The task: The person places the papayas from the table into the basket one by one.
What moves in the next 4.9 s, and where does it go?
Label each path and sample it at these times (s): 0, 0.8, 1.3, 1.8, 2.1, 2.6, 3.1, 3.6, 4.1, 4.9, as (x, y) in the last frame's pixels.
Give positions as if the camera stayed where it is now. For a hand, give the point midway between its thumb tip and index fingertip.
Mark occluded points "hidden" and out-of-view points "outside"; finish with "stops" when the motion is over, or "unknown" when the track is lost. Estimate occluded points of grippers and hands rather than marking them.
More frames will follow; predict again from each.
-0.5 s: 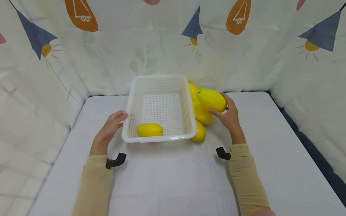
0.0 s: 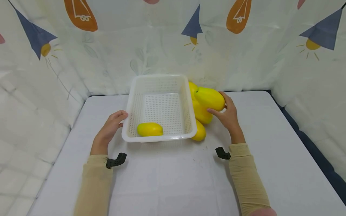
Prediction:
yellow papaya: (210, 98) (206, 99) (203, 100) (199, 101) (196, 102) (192, 104) (187, 107) (183, 109) (179, 112) (176, 115)
right hand: (209, 100) (206, 100) (202, 101) (198, 102) (196, 103) (192, 105) (187, 107) (183, 109) (179, 112) (175, 116)

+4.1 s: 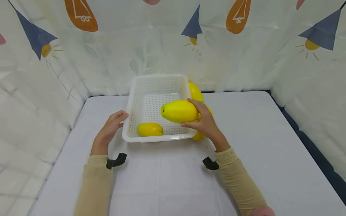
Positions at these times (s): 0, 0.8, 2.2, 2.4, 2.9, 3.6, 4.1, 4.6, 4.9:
yellow papaya: (180, 112) (176, 115) (164, 121) stops
right hand: (179, 112) (175, 116) (183, 112) (185, 110) (192, 107) (196, 105) (197, 106) unknown

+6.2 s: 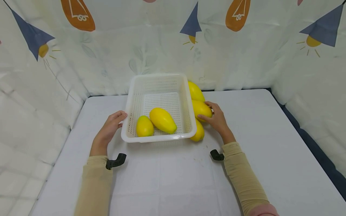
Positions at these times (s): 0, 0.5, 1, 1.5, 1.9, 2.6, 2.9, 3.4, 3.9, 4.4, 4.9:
yellow papaya: (202, 110) (201, 110) (201, 110) (202, 111) (202, 110) (203, 108) (203, 107) (204, 106) (204, 106) (206, 104) (208, 103)
right hand: (197, 109) (197, 109) (196, 109) (197, 108) (197, 108) (199, 106) (200, 105) (201, 105) (202, 104) (205, 103) (207, 102)

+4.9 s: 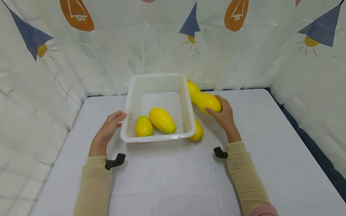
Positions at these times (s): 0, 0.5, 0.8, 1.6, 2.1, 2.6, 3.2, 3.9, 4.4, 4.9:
yellow papaya: (207, 103) (208, 101) (208, 101) (208, 99) (206, 98) (205, 98) (201, 98) (199, 99) (195, 99) (192, 99)

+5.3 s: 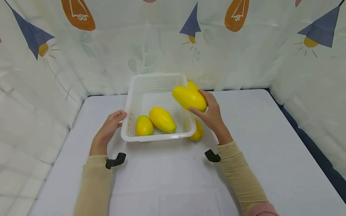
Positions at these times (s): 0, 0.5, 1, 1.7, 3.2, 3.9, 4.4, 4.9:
yellow papaya: (190, 99) (186, 100) (183, 102) (180, 106) (168, 100) stops
right hand: (189, 99) (185, 100) (181, 102) (178, 104) (187, 100) (192, 98) (193, 97) (194, 96)

